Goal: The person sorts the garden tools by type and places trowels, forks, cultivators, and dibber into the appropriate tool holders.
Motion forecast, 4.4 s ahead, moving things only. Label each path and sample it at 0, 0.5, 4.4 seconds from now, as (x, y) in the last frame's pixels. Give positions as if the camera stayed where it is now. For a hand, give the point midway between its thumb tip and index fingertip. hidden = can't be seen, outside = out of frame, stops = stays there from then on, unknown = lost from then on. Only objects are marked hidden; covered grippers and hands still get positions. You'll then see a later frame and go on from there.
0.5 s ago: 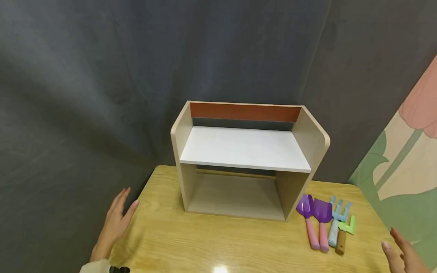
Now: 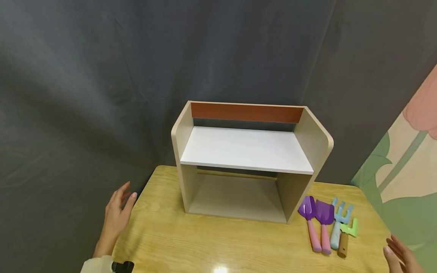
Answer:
left hand: (137, 189) (142, 174) (181, 125)

